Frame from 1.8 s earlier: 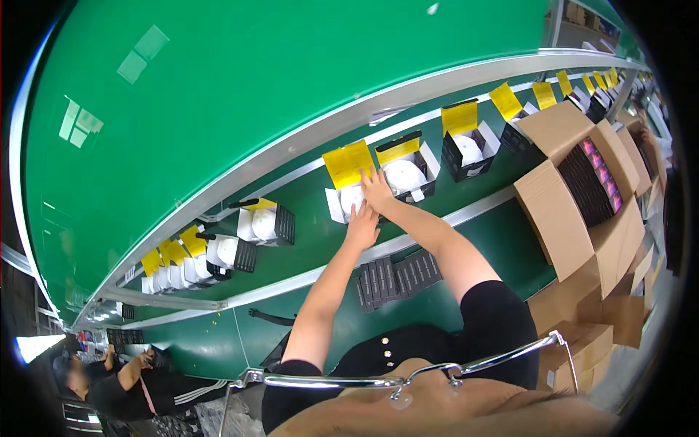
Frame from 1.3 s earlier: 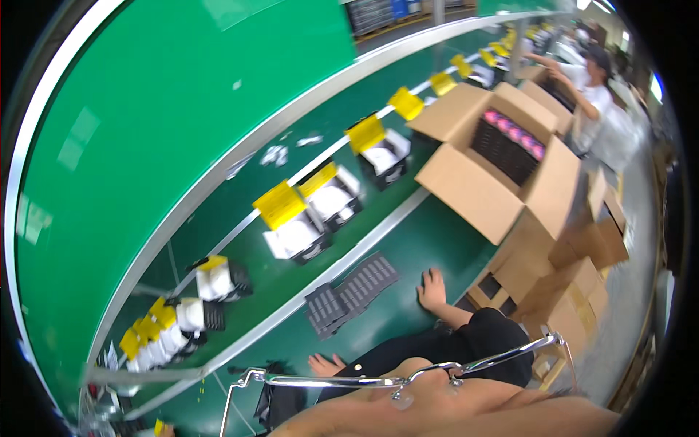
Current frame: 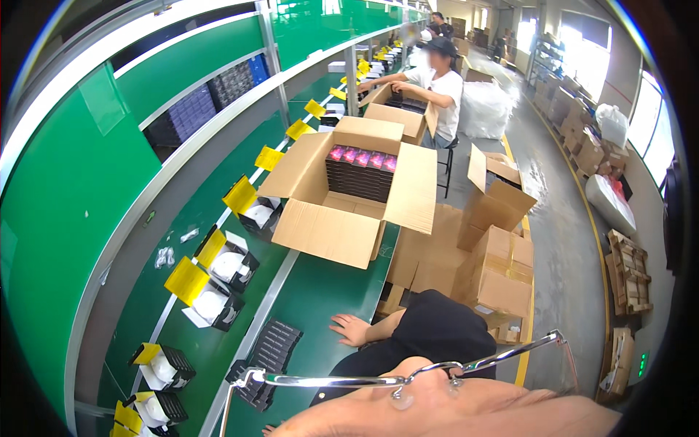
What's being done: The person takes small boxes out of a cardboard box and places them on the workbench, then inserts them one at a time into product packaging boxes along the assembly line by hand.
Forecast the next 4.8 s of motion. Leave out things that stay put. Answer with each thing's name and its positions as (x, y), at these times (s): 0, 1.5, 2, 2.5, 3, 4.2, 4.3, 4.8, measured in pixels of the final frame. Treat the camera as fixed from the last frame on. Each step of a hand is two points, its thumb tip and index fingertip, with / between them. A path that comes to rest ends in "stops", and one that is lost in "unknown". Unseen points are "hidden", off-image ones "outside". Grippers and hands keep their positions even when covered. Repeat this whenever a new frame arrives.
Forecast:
small black box: hidden hidden hidden hidden hidden (239, 404) (239, 404) (156, 344)
right hand: (341, 341)/(332, 326) (222, 393)/(229, 386) (221, 406)/(226, 398) (253, 362)/(244, 336) (260, 381)/(251, 345) (227, 404)/(222, 385) (230, 401)/(226, 388) (163, 350)/(148, 337)

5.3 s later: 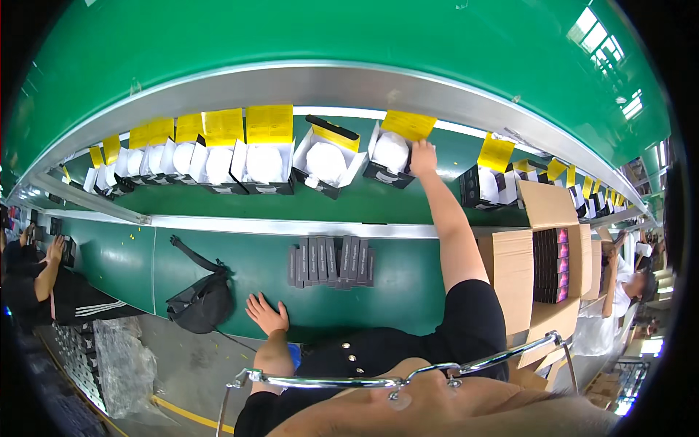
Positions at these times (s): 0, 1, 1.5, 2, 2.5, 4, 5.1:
small black box: (393, 146) (335, 158) (329, 155) (350, 161) hidden hidden hidden
small black box: (354, 258) (354, 258) (354, 258) (354, 258) (311, 249) hidden hidden
small black box: (346, 257) (346, 257) (346, 257) (346, 257) (346, 257) (244, 152) hidden
left hand: (281, 304)/(260, 293) (260, 299)/(240, 289) (251, 297)/(231, 287) (242, 295)/(223, 284) (236, 294)/(217, 284) (209, 291)/(192, 280) unknown
right hand: (414, 155)/(418, 146) (336, 157)/(356, 141) (340, 141)/(341, 152) (348, 163)/(358, 146) (294, 231)/(302, 212) (229, 153)/(237, 133) (257, 152)/(256, 140)

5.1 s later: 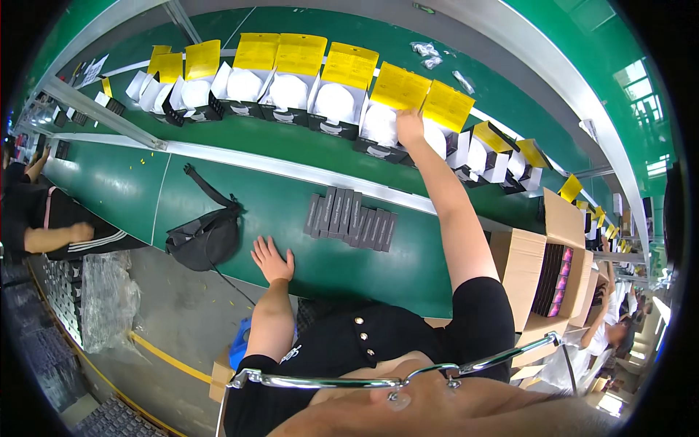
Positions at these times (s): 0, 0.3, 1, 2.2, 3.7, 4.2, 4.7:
small black box: (355, 213) (355, 213) (358, 98) hidden hidden hidden hidden
small black box: (346, 211) (346, 211) (346, 211) (305, 167) hidden hidden hidden
small black box: (337, 210) (337, 210) (337, 210) (337, 210) (251, 192) (259, 75) hidden
right hand: (403, 127)/(403, 115) (362, 163)/(365, 146) (353, 97)/(354, 84) (303, 148)/(303, 138) (247, 173)/(259, 158) (256, 78)/(264, 63) (225, 124)/(231, 110)

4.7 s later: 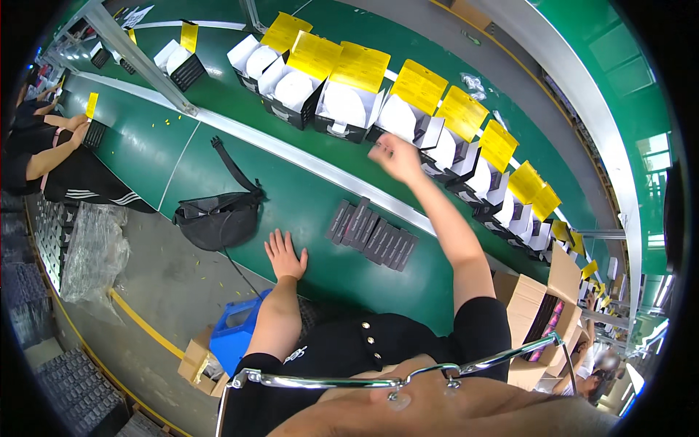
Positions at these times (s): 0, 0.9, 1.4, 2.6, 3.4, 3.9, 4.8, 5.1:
small black box: (357, 220) (373, 107) hidden hidden hidden hidden hidden hidden
stack of small black and pink boxes: hidden hidden hidden (550, 317) (573, 322) (520, 283) (260, 167) (243, 172)
right hand: (380, 156)/(385, 141) (373, 110)/(376, 90) (391, 180)/(404, 167) (544, 319)/(555, 314) (570, 330)/(586, 329) (475, 296)/(520, 277) (227, 204)/(219, 175) (270, 233)/(281, 210)

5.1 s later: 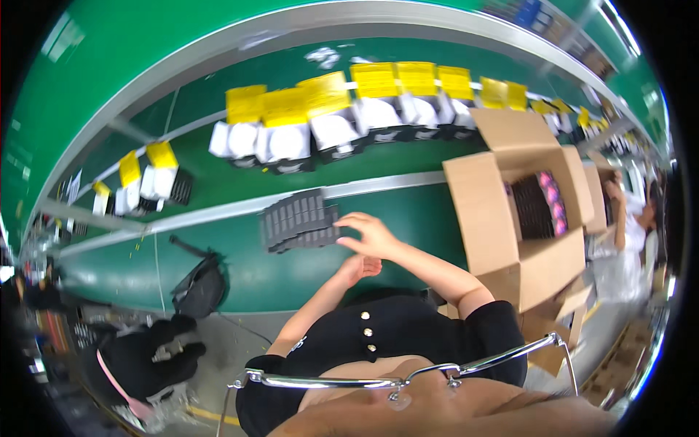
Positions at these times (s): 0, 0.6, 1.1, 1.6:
small black and pink box: hidden (526, 197) (519, 176) (564, 177)
left hand: (368, 246)/(380, 258) (509, 195)/(505, 189) (498, 190)/(490, 177) (538, 168)/(527, 155)
right hand: (343, 243)/(339, 224) (552, 240)/(554, 236) (545, 254)/(546, 249) (555, 213)/(557, 205)

